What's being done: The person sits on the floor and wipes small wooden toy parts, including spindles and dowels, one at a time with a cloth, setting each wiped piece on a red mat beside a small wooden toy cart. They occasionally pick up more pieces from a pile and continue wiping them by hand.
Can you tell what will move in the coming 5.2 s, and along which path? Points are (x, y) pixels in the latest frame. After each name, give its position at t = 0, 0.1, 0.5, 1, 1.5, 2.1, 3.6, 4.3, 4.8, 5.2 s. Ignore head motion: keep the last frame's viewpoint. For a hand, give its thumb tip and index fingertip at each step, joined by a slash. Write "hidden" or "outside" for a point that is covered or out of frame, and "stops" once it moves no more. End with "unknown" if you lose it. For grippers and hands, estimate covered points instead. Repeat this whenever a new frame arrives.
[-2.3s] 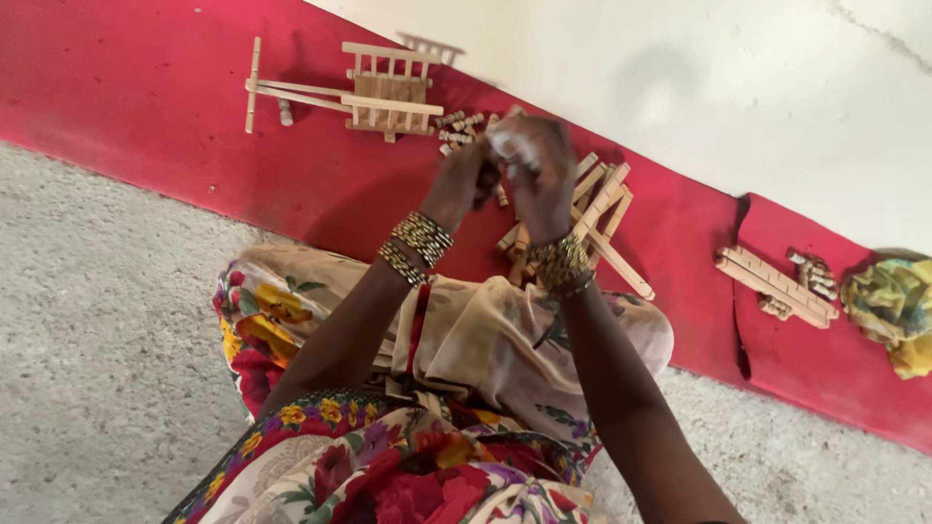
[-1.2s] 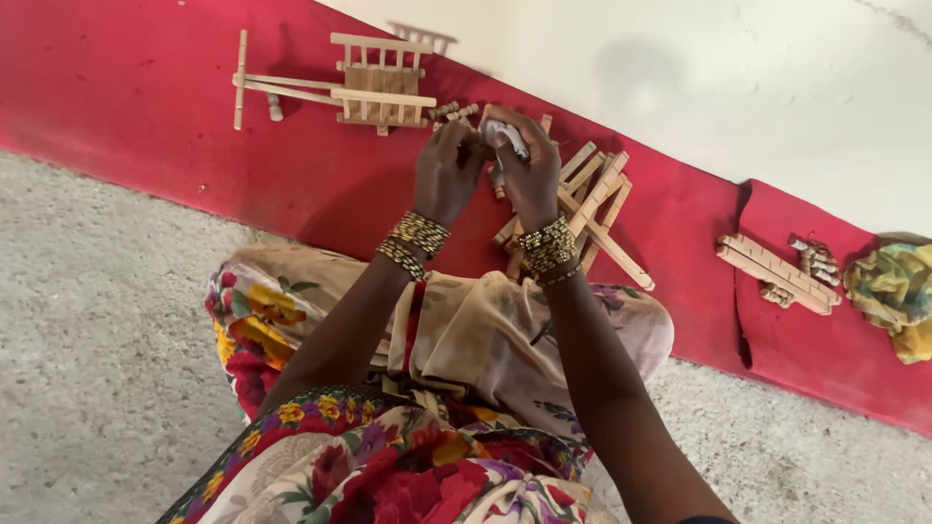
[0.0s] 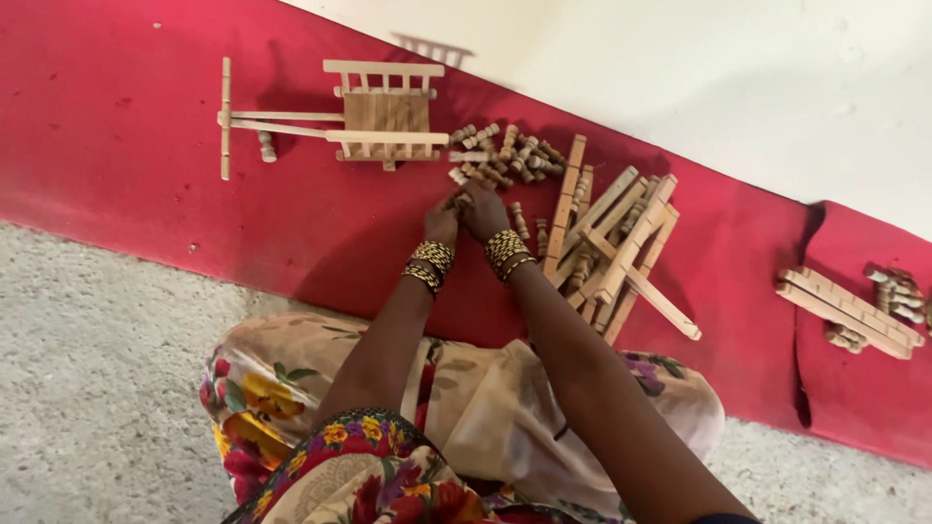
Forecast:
white wiping cloth: (538, 227) (529, 226) (492, 222) (536, 226) (539, 225) (540, 215) (539, 234) (555, 200) (548, 195) (526, 206)
pale carved wooden spindle: (460, 179) (463, 182) (471, 204) (511, 228) (514, 216) (515, 208) (507, 197) (530, 188) (523, 194) (504, 194)
left hand: (456, 198)/(467, 185) (455, 195)/(466, 185) (477, 194)/(485, 207) (505, 200)/(527, 211) (499, 192)/(526, 208) (497, 190)/(512, 209) (475, 189)/(511, 208) (532, 218)/(528, 197) (501, 214)/(511, 210) (484, 185)/(507, 221)
right hand: (447, 190)/(449, 181) (450, 194)/(453, 185) (484, 220)/(478, 207) (534, 212)/(539, 203) (535, 222)/(534, 213) (534, 221)/(523, 215) (512, 225)/(514, 214) (552, 192)/(554, 184) (528, 195)/(533, 188) (532, 196)/(535, 183)

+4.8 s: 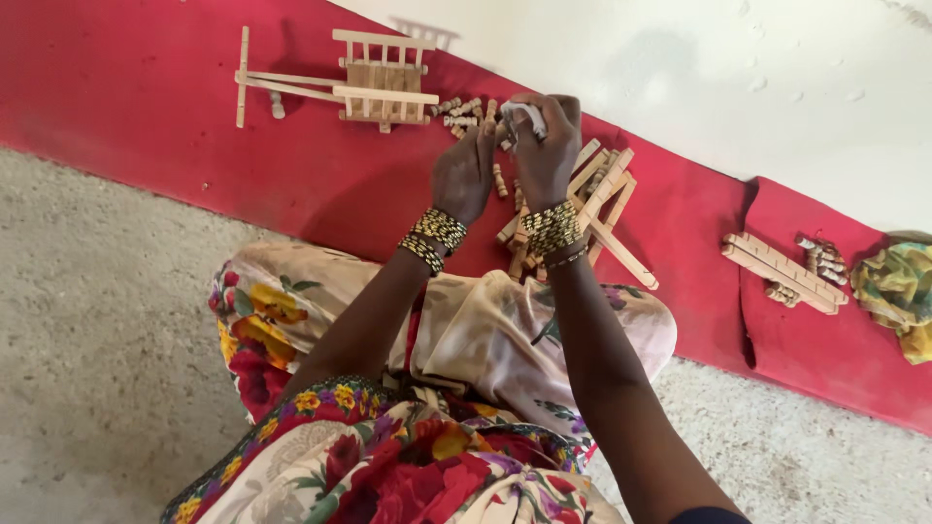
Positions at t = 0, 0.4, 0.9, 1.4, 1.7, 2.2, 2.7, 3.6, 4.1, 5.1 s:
white wiping cloth: (523, 116) (505, 128) (574, 158) (493, 185) (486, 177) (484, 123) (501, 130) (514, 115) (513, 108) (504, 113)
pale carved wooden spindle: (502, 135) (486, 145) (567, 173) (641, 199) stops
small carved wooden spindle: (499, 180) (499, 180) (499, 180) (499, 157) (492, 145) (473, 109) (484, 142) (487, 131) stops
left hand: (485, 130)/(492, 136) (470, 122)/(489, 155) (443, 113)/(465, 139) (459, 148)/(468, 162) (465, 156)/(471, 173) (458, 109)/(477, 126) (480, 112)/(500, 127) (476, 105)/(496, 103) (470, 105)/(492, 114) (442, 93)/(495, 101)
right hand: (507, 117)/(510, 110) (510, 120)/(512, 105) (578, 140)/(571, 144) (495, 177)/(491, 180) (483, 167)/(483, 164) (476, 122)/(475, 111) (506, 115)/(498, 106) (510, 106)/(503, 95) (503, 109)/(506, 96) (498, 113)/(492, 107)

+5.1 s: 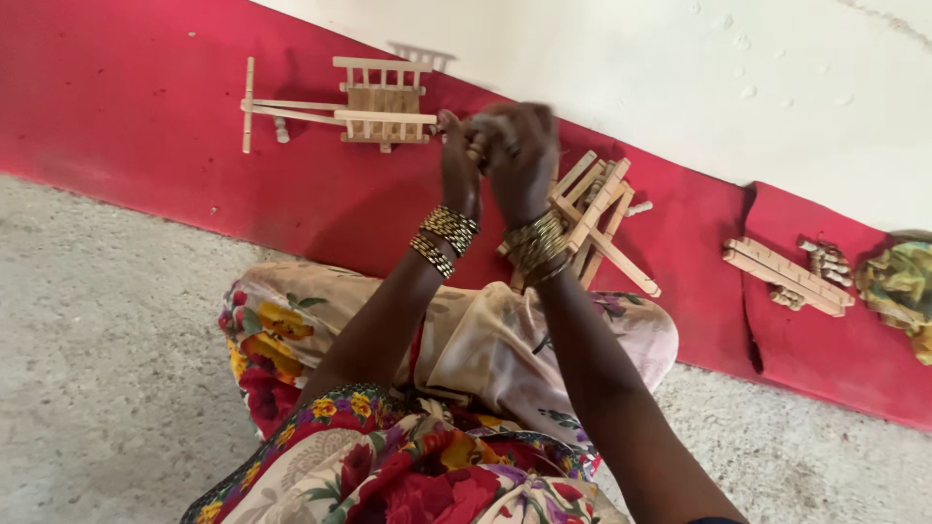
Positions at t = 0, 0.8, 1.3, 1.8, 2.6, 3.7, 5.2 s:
white wiping cloth: (498, 131) (509, 138) (500, 135) (564, 148) (468, 164) (512, 146) (535, 139)
small brown wooden spindle: hidden hidden hidden hidden (462, 150) (503, 119) (516, 136)
left hand: (438, 114)/(490, 119) (471, 122)/(480, 146) (473, 116)/(498, 145) (474, 126)/(490, 169) (448, 152)/(461, 178) (489, 118)/(515, 119) (504, 119)/(521, 139)
right hand: (492, 132)/(486, 126) (504, 132)/(499, 120) (509, 138)/(507, 126) (545, 143)/(551, 139) (457, 159)/(459, 154) (509, 138)/(511, 130) (534, 132)/(536, 120)

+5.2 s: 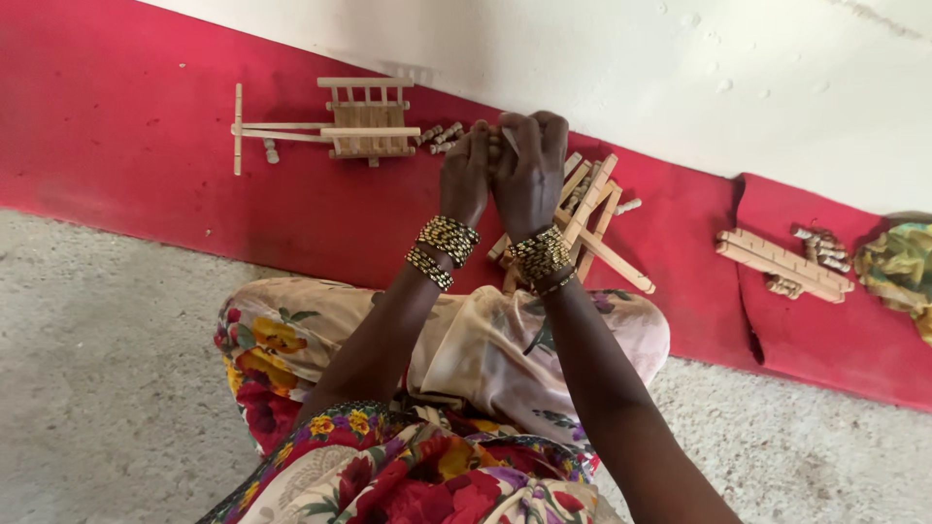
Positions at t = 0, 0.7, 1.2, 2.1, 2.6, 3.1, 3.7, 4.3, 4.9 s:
white wiping cloth: (508, 143) (490, 161) (477, 173) (484, 149) (519, 176) (524, 171) (474, 161) (464, 180) (484, 154)
small brown wooden spindle: (494, 141) (476, 162) (480, 136) (470, 162) hidden hidden hidden hidden hidden
small carved wooden spindle: hidden hidden hidden hidden hidden hidden (461, 155) (451, 172) (449, 149)
small brown wooden spindle: hidden hidden hidden hidden hidden hidden (472, 139) (478, 153) (452, 129)
left hand: (479, 126)/(499, 144) (473, 123)/(488, 135) (466, 117)/(482, 125) (465, 117)/(485, 125) (453, 141)/(481, 160) (429, 154)/(453, 169) (416, 161)/(439, 173) (429, 157)/(446, 166) (447, 116)/(459, 122)
right hand: (507, 136)/(507, 124) (493, 138)/(487, 128) (478, 165)/(470, 155) (482, 147)/(477, 132) (506, 171)/(507, 165) (512, 167)/(517, 160) (468, 156)/(472, 129) (452, 175)/(453, 167) (482, 139)/(481, 131)

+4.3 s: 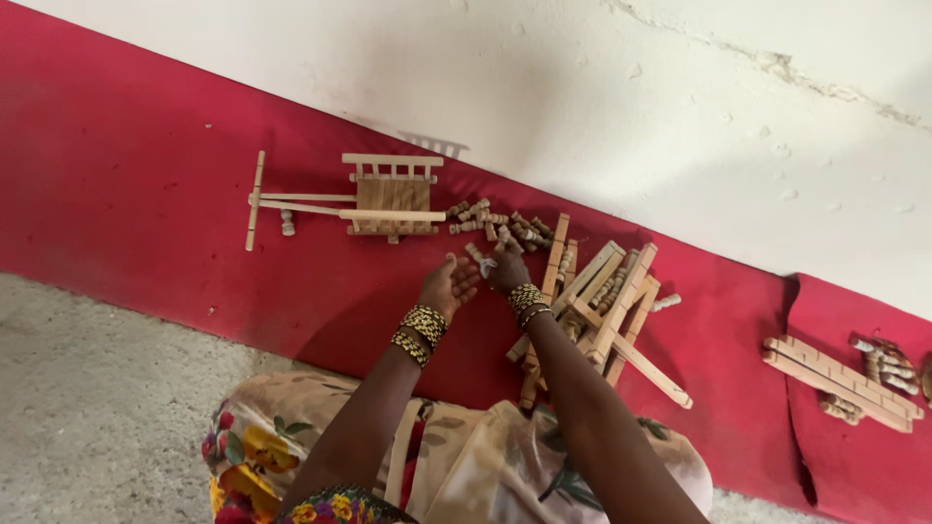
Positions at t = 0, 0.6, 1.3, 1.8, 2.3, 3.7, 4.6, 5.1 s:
white wiping cloth: (488, 266) (512, 262) (497, 290) (516, 259) (535, 258) (520, 290) (509, 286) (505, 292)
small carved wooden spindle: (475, 255) (474, 249) (458, 267) (447, 278) stops
small brown wooden spindle: (505, 239) (480, 236) (486, 256) (491, 285) (503, 280) (500, 290) (491, 289) hidden
left hand: (452, 246)/(470, 254) (475, 223)/(487, 229) (483, 235)/(495, 237) (434, 210)/(497, 248) (507, 240)/(514, 246) (502, 256)/(519, 262) (482, 246)/(508, 255) (483, 245)/(498, 254)
right hand: (475, 261)/(477, 251) (512, 247)/(512, 236) (496, 284)/(503, 268) (507, 265)/(504, 256) (525, 258)/(533, 240) (515, 275)/(522, 269) (502, 283)/(507, 276) (495, 281)/(505, 269)

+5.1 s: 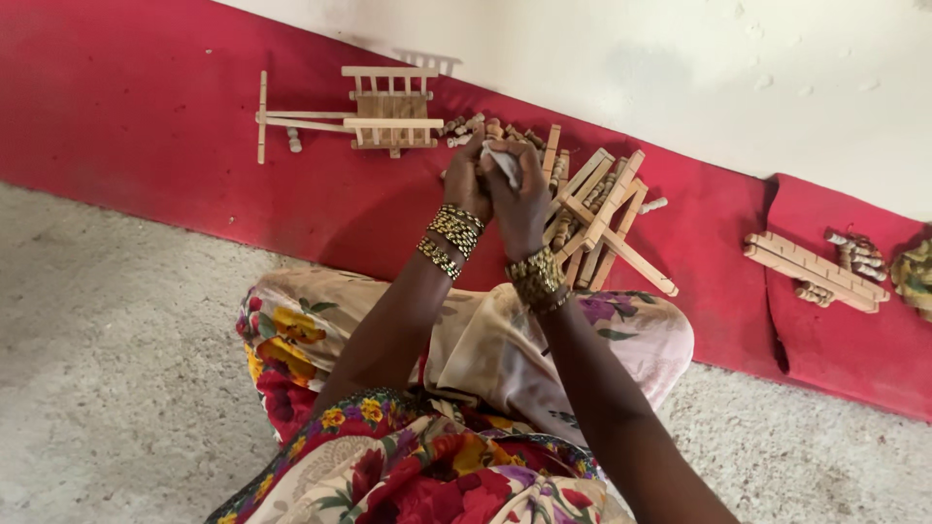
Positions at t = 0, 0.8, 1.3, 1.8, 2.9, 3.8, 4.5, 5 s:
white wiping cloth: (502, 163) (509, 168) (530, 191) (543, 176) (498, 176) (529, 162) stops
small carved wooden spindle: (444, 176) (444, 176) (444, 176) (444, 176) (471, 182) (512, 172) (506, 164) (505, 171)
left hand: (480, 125)/(495, 132) (487, 142)/(510, 141) (514, 188)/(513, 192) (476, 175)/(478, 172) (470, 165)/(481, 182) (501, 155)/(520, 168) (495, 130)/(515, 153) (502, 136)/(510, 146)
right hand: (493, 153)/(501, 141) (512, 146)/(510, 134) (523, 182)/(522, 172) (535, 161)/(539, 155) (489, 173)/(487, 163) (525, 159)/(522, 154) (523, 157)/(517, 147) (532, 159)/(529, 143)

